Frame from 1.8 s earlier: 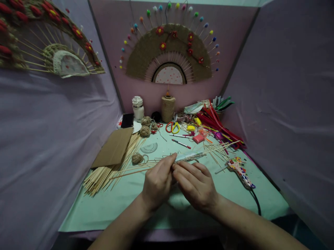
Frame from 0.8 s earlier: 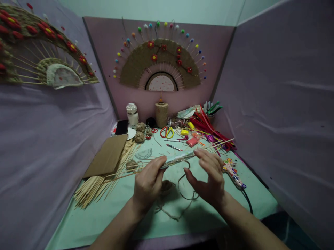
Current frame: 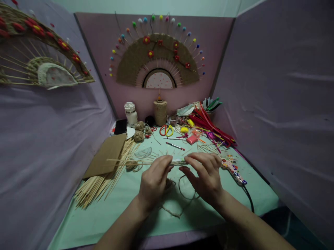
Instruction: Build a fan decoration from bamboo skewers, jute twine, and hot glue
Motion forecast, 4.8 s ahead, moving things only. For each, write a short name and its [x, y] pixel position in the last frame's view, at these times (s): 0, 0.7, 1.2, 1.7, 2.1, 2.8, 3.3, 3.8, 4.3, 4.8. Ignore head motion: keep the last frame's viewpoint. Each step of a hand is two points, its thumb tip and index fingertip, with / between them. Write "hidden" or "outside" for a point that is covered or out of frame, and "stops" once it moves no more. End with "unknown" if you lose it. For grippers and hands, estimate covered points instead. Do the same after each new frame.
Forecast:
bamboo skewer fan frame with white semicircle hub: [176, 161] [177, 164] [174, 157] [172, 151] [170, 149] [175, 156] [174, 156] [175, 155] [173, 151] [174, 150]
jute twine strand with ball: [181, 187] [180, 191] [181, 187] [174, 177] [170, 176] [173, 181] [173, 181] [174, 180] stops
left hand: [169, 166]/[174, 158] [172, 170]/[175, 163] [170, 162]/[170, 155] [166, 156]/[166, 150] [164, 156]/[168, 150] [165, 162]/[169, 153] [165, 161]/[168, 153] [165, 159]/[168, 151] [167, 154]/[170, 151] [167, 154]/[171, 152]
right hand: [184, 166]/[183, 160] [183, 169]/[181, 168] [180, 162]/[175, 162] [186, 160]/[190, 159] [228, 157]/[243, 156] [185, 156]/[187, 159] [185, 157]/[188, 159] [186, 154]/[188, 155] [181, 152]/[181, 152] [180, 151]/[182, 152]

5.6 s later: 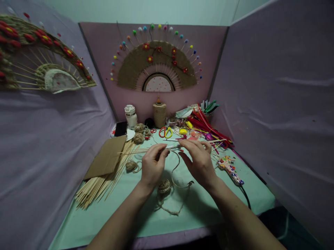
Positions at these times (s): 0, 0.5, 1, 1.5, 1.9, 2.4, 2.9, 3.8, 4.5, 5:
bamboo skewer fan frame with white semicircle hub: [172, 147] [172, 143] [172, 142] [171, 143] [166, 142] [167, 142] [167, 146] [166, 142] [168, 144] [172, 145]
colorfully decorated hot glue gun: [231, 172] [231, 172] [231, 172] [228, 166] [233, 154] [213, 160] [182, 158] [180, 167] [181, 151] [189, 143]
jute twine strand with ball: [172, 176] [175, 175] [174, 175] [173, 173] [168, 174] [170, 174] [167, 185] [166, 191] [169, 182] [182, 174]
left hand: [167, 150]/[168, 146] [164, 150]/[165, 140] [165, 147]/[164, 143] [165, 146]/[166, 142] [157, 148]/[161, 144] [156, 150]/[165, 143] [160, 153]/[165, 148] [162, 153]/[168, 150] [162, 152]/[165, 150] [162, 153]/[169, 149]
right hand: [182, 150]/[180, 143] [182, 143]/[180, 139] [204, 150]/[205, 141] [227, 169]/[231, 164] [233, 164]/[235, 156] [209, 166]/[206, 165] [178, 162]/[173, 159] [176, 171]/[174, 163] [183, 157]/[179, 154] [188, 145]/[185, 144]

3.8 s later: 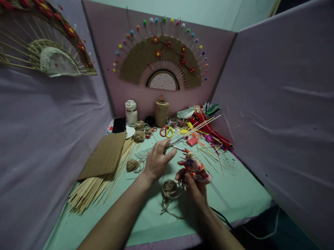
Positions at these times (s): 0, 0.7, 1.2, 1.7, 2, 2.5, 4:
bamboo skewer fan frame with white semicircle hub: [174, 141] [176, 144] [180, 145] [176, 141] [177, 145] [183, 139] [174, 138]
colorfully decorated hot glue gun: [196, 167] [200, 151] [208, 143] [204, 149] [209, 143] [219, 137] [193, 149]
jute twine strand with ball: [175, 192] [178, 183] [191, 175] [189, 178] [196, 174] [209, 174] [181, 173]
left hand: [169, 152]/[176, 150] [169, 151]/[173, 150] [170, 153]/[177, 149] [167, 151]/[174, 145] [169, 153]/[175, 149] [169, 141]/[184, 142] [166, 137]/[177, 135]
right hand: [186, 172]/[182, 163] [196, 157]/[189, 154] [200, 145]/[195, 144] [198, 155]/[191, 151] [203, 146]/[196, 143] [214, 138]/[209, 138] [187, 152]/[186, 162]

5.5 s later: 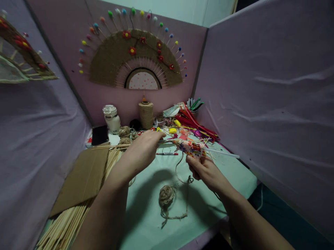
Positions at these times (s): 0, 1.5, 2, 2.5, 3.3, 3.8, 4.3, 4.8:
bamboo skewer fan frame with white semicircle hub: [165, 141] [170, 141] [162, 134] [163, 134] [168, 135] [172, 135] [173, 136] [169, 134]
colorfully decorated hot glue gun: [192, 149] [200, 151] [229, 148] [215, 155] [222, 163] stops
jute twine strand with ball: [180, 178] [185, 174] [174, 172] [175, 172] [194, 169] [195, 172] [197, 173] [191, 169]
left hand: [156, 142]/[165, 140] [159, 143]/[168, 143] [150, 135]/[157, 130] [152, 134]/[158, 129] [156, 136]/[163, 134] [161, 137]/[166, 137] [161, 138]/[167, 134] [155, 136]/[161, 132]
right hand: [186, 155]/[193, 170] [193, 157]/[201, 168] [219, 152]/[218, 161] [215, 160]/[217, 158] [183, 134]/[184, 135] [186, 131]/[188, 132] [187, 132]/[188, 136] [192, 135]/[195, 124]

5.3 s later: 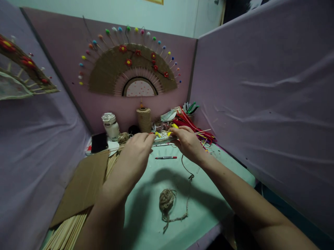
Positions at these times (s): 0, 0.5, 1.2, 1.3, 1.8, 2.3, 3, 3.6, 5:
bamboo skewer fan frame with white semicircle hub: [163, 140] [164, 139] [164, 140] [165, 140] [170, 140] [171, 141] [169, 142] [168, 140] [167, 138]
jute twine strand with ball: [188, 172] [188, 174] [193, 183] [193, 183] [196, 182] [196, 181] [196, 189] [193, 186] [190, 179]
left hand: [150, 146]/[156, 140] [157, 142]/[157, 141] [160, 144]/[160, 142] [161, 143]/[160, 142] [161, 146]/[161, 143] [163, 146]/[163, 144] [165, 147]/[166, 144] [160, 144]/[161, 129] [167, 143]/[165, 136]
right hand: [172, 138]/[167, 131] [172, 144]/[168, 139] [169, 151]/[163, 143] [170, 150]/[163, 142] [183, 153]/[191, 144] [180, 154]/[188, 139] [173, 159]/[172, 146] [177, 157]/[180, 144] [175, 140]/[172, 137]

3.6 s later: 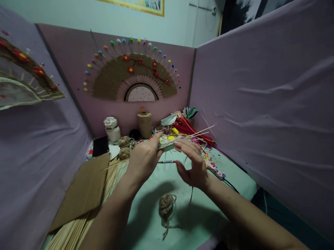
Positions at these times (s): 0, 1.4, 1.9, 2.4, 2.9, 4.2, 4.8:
bamboo skewer fan frame with white semicircle hub: [167, 144] [167, 142] [163, 148] [156, 159] [156, 163] stops
jute twine strand with ball: [192, 190] [189, 183] [186, 182] [184, 189] [190, 214] [191, 209] [191, 204]
left hand: [160, 149]/[161, 133] [166, 147]/[165, 141] [161, 158]/[158, 149] [149, 157]/[153, 153] [153, 163]/[154, 161] [152, 164]/[153, 159] [151, 164]/[152, 158]
right hand: [176, 161]/[178, 148] [174, 144]/[172, 142] [171, 150]/[168, 148] [165, 160]/[162, 158] [159, 168]/[157, 161] [160, 168]/[156, 161] [163, 165]/[156, 161]

